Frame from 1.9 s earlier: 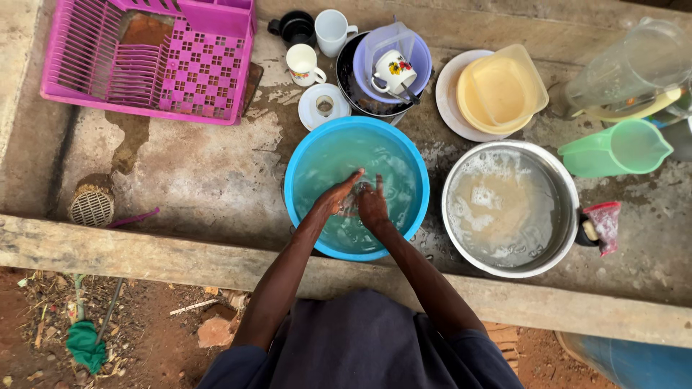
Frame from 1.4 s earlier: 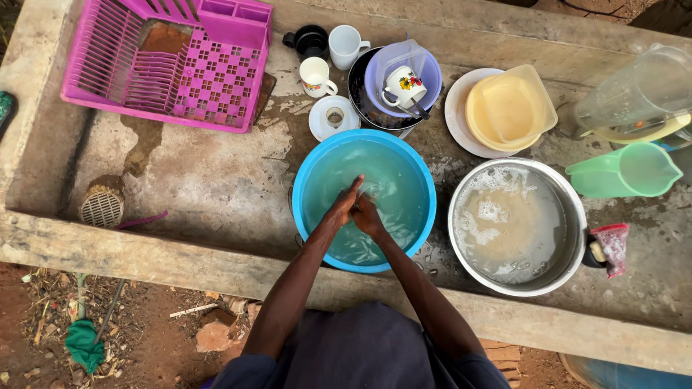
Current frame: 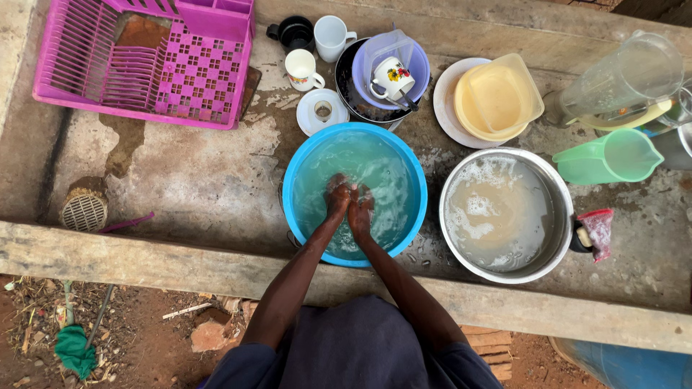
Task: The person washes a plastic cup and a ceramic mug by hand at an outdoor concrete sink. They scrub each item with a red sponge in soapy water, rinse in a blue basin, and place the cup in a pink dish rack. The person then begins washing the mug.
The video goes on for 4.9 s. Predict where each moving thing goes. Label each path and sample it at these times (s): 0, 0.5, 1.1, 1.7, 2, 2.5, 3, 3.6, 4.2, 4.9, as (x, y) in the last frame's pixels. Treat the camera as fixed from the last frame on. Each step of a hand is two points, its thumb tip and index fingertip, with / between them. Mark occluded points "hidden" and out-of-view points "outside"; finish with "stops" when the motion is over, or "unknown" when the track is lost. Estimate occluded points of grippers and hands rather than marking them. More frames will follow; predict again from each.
clear plastic cup: hidden hidden (354, 190) (356, 183) (355, 184) (355, 187) (358, 183) (344, 184) (340, 179) (202, 78)
left hand: (343, 175)/(346, 178) (347, 171)/(345, 161) (350, 177)/(342, 171) (361, 186)/(349, 162) (364, 201)/(355, 168) (359, 206)/(359, 173) (365, 195)/(353, 166) (319, 161)/(328, 159) (336, 187)/(330, 166) (231, 104)/(199, 71)
right hand: (356, 188)/(362, 185) (353, 184)/(356, 180) (366, 181)/(365, 177) (382, 175)/(374, 174) (381, 166)/(375, 161) (385, 167)/(378, 176) (383, 170)/(376, 175) (337, 206)/(349, 167) (338, 195)/(352, 147) (217, 99)/(208, 48)

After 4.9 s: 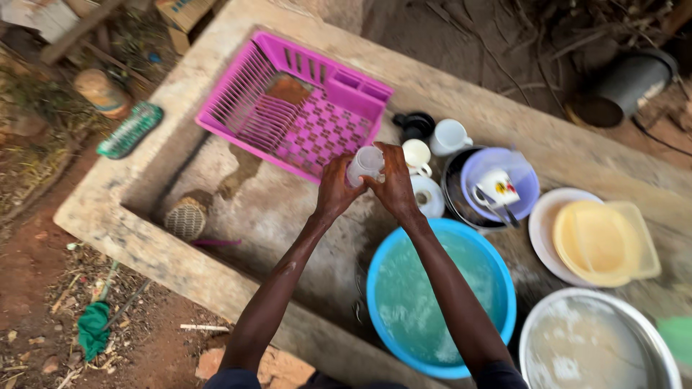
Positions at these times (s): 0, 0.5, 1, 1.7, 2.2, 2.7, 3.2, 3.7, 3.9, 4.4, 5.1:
clear plastic cup: (365, 165) (334, 110) (596, 189) stops
white floral ceramic mug: (416, 156) (416, 156) (416, 156) (402, 158) (409, 150) (537, 217) (580, 272) (564, 280) (568, 297) (563, 314) (551, 317)
red mesh sponge: outside outside outside outside outside outside outside outside (646, 321) outside (612, 344)
left hand: (367, 185)/(353, 154) (343, 140)/(328, 122) (343, 132)/(338, 115) (388, 152)/(390, 135) (403, 165)/(399, 145) (539, 238)/(550, 212) (621, 304)/(636, 277) (619, 310)/(610, 282) (623, 329)/(618, 301) (618, 349)/(624, 329) (604, 325)/(586, 310)
right hand: (362, 180)/(374, 143) (344, 142)/(350, 116) (354, 147)/(357, 126) (402, 156)/(419, 147) (419, 155)/(415, 156) (553, 233)/(541, 226) (619, 297)/(598, 293) (662, 333)/(680, 328) (664, 340)/(688, 340) outside (648, 354)/(642, 360)

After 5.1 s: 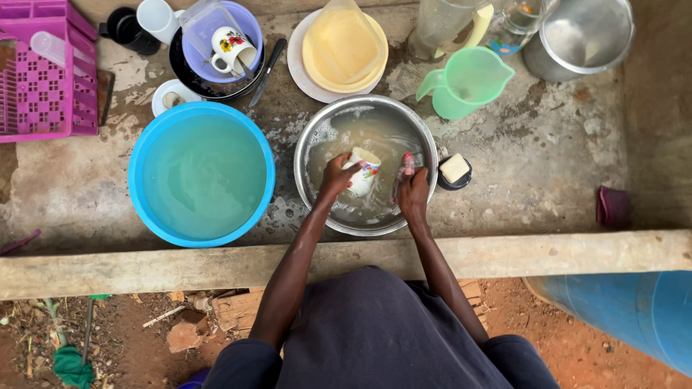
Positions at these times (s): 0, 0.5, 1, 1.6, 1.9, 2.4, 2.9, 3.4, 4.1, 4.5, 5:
white floral ceramic mug: (362, 173) (359, 182) (356, 169) (348, 161) (357, 168) (358, 170) (359, 168) (362, 170) (364, 161) (361, 163) (354, 162)
red mesh sponge: (407, 171) (354, 162) (391, 169) (391, 168) (385, 158) (353, 171) (351, 176) (362, 168) (358, 175) (359, 165) (344, 178)
left hand: (364, 163)/(356, 155) (347, 172)/(340, 183) (344, 158)/(343, 154) (348, 169)/(357, 151) (339, 162)/(335, 138) (339, 160)/(343, 144) (340, 162)/(342, 147) (345, 171)/(348, 146) (361, 178)/(353, 143) (356, 178)/(349, 141) (350, 170)/(346, 137)
right hand: (407, 168)/(411, 175) (358, 178)/(369, 168) (399, 159)/(406, 159) (396, 170)/(400, 156) (405, 174)/(397, 168) (367, 188)/(354, 175) (353, 191)/(354, 180) (371, 191)/(371, 185) (356, 182)/(355, 168) (379, 179)/(368, 170) (350, 184)/(345, 167)

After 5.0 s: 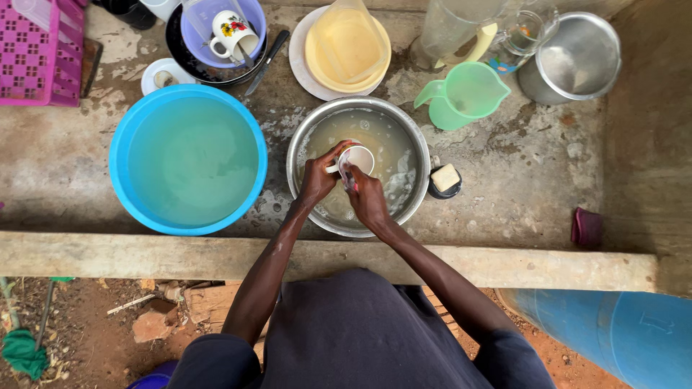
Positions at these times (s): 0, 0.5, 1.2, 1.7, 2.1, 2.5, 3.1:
red mesh sponge: (349, 177) (354, 167) (351, 181) (374, 164) (348, 179) (347, 165) (352, 160)
left hand: (349, 170)/(349, 136) (354, 181)/(349, 144) (348, 182)/(348, 146) (339, 183)/(344, 147) (347, 177)/(345, 143) (343, 175)/(339, 143) (351, 183)/(345, 144)
right hand: (348, 185)/(345, 166) (355, 173)/(355, 155) (354, 185)/(344, 173) (374, 191)/(362, 170) (354, 197)/(344, 173) (340, 174)/(350, 153) (351, 167)/(358, 150)

